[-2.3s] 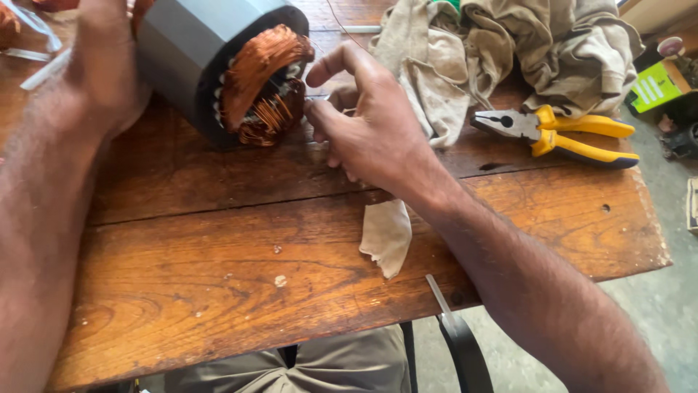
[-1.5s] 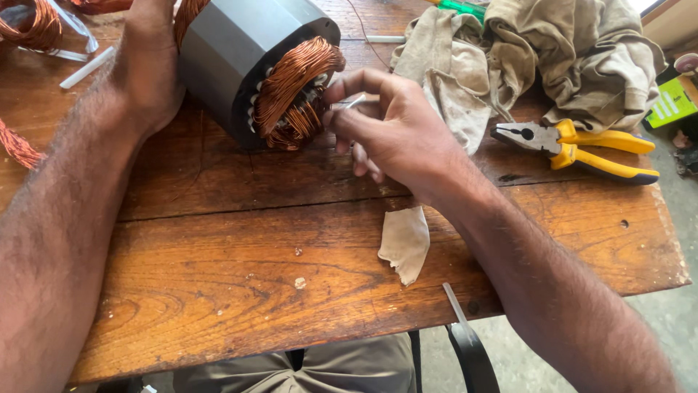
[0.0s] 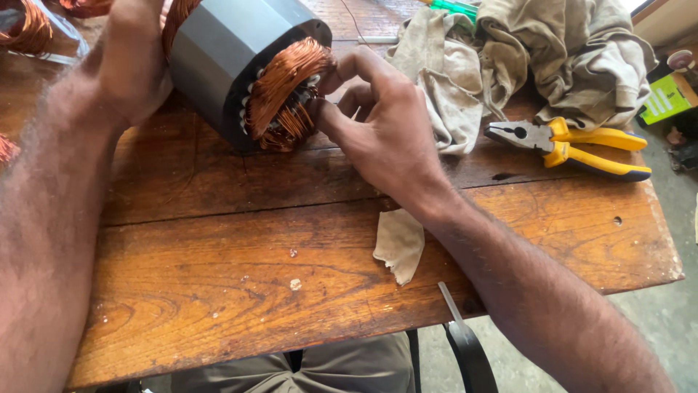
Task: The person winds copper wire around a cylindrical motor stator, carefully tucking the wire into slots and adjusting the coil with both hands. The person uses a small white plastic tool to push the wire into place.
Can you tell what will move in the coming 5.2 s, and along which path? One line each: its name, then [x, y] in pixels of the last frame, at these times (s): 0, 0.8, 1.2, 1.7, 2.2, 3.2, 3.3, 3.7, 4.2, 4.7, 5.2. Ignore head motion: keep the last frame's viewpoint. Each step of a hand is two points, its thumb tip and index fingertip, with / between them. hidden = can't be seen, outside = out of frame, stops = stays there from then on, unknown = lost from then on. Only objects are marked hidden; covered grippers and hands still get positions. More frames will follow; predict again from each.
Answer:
grey motor stator with copper windings: [249, 68] [245, 58] [246, 59] [244, 58] [246, 61] [241, 64] [241, 62] [243, 59] [243, 52] [251, 56] [269, 56]
left hand: outside/[202, 7] outside/[240, 22] outside/[240, 2] outside outside/[169, 22] outside/[226, 7] [196, 11]/[227, 15] [216, 38]/[227, 31] [226, 36]/[241, 33] [242, 32]/[246, 43] [252, 34]/[259, 44]
right hand: [321, 103]/[328, 87] [298, 100]/[294, 113] [306, 88]/[324, 122] [299, 96]/[283, 124] [299, 97]/[286, 112] [296, 113]/[295, 110] [301, 114]/[295, 107] [290, 104]/[309, 104] [283, 88]/[318, 101] [306, 90]/[339, 121] [339, 98]/[352, 88]

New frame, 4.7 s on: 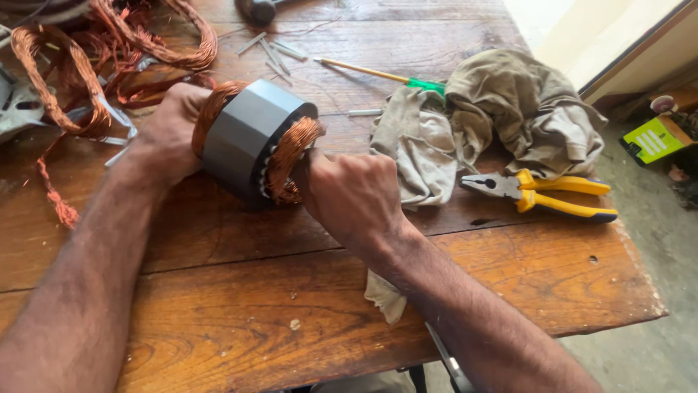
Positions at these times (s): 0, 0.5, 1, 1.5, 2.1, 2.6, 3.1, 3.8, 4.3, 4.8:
grey motor stator with copper windings: [258, 142] [272, 140] [272, 141] [253, 138] [251, 138] [255, 142] [252, 142] [253, 143] [251, 144] [245, 158]
left hand: [253, 126]/[256, 132] [260, 124]/[266, 129] [264, 121]/[267, 130] [237, 113]/[253, 141] [242, 131]/[253, 133] [231, 111]/[212, 130] [211, 130]/[210, 131] [232, 128]/[218, 124] [239, 117]/[223, 122] unknown
right hand: [299, 164]/[326, 185] [324, 169]/[334, 161] [323, 168]/[334, 177] [299, 166]/[293, 156] [294, 163]/[285, 161] [300, 172]/[320, 183] [294, 175]/[320, 189] [293, 174]/[315, 195] [292, 181]/[295, 170] [274, 196]/[270, 183]

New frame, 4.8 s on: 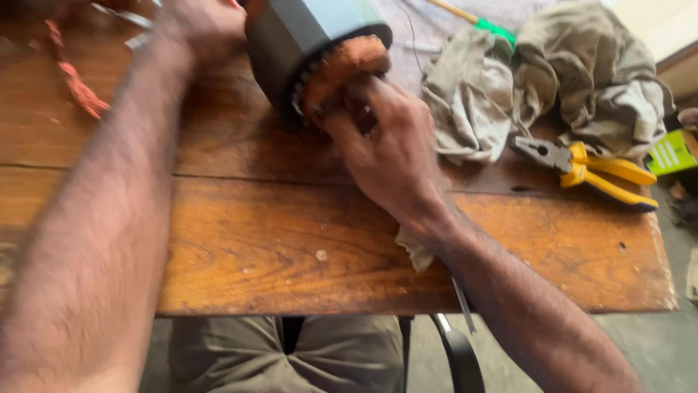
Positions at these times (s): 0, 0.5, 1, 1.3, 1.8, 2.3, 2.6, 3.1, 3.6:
grey motor stator with copper windings: [316, 52] [324, 39] [322, 44] [322, 43] [329, 37] [334, 37] [332, 39] [328, 38] [326, 39]
right hand: [339, 106]/[336, 90] [365, 74]/[349, 90] [373, 63]/[347, 79] [365, 71]/[349, 103] [362, 88]/[358, 75] [347, 116]/[355, 94] [349, 119]/[356, 97] [332, 123]/[359, 115] [337, 125]/[354, 127]

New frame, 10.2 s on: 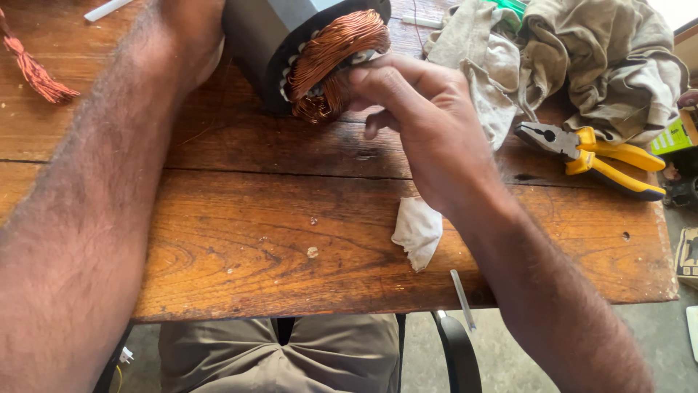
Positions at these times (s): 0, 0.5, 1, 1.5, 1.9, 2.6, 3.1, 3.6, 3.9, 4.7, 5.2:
grey motor stator with copper windings: [305, 46] [306, 41] [308, 39] [316, 30] [317, 6] outside [295, 1] [297, 6] [294, 7] [289, 5] [288, 6]
right hand: [364, 78]/[345, 84] [328, 95]/[311, 85] [316, 113]/[326, 81] [329, 110]/[334, 98] [327, 104]/[331, 85] [295, 91]/[314, 75] [308, 90]/[336, 95] [311, 90]/[333, 84] [321, 84]/[345, 73] [299, 82]/[315, 76] [317, 57]/[318, 61]

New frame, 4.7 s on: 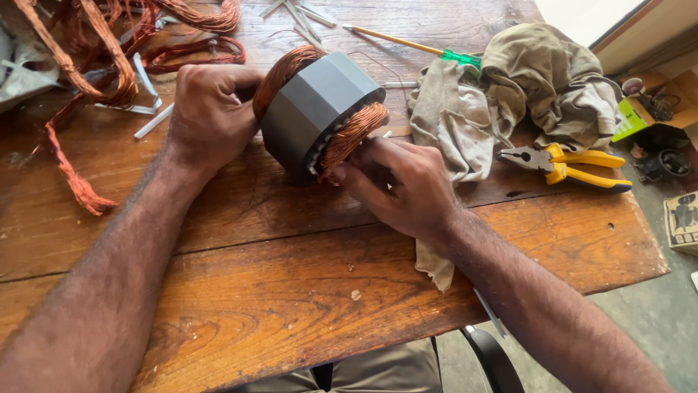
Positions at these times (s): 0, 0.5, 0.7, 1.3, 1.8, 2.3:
left hand: [289, 86]/[283, 89] [280, 95]/[280, 99] [275, 91]/[287, 89] [284, 107]/[293, 95] [291, 98]/[297, 94] [268, 69]/[273, 76]
right hand: [340, 168]/[349, 161] [354, 152]/[350, 151] [352, 153]/[349, 158] [348, 170]/[356, 154] [366, 147]/[361, 172] [455, 95]/[399, 122]

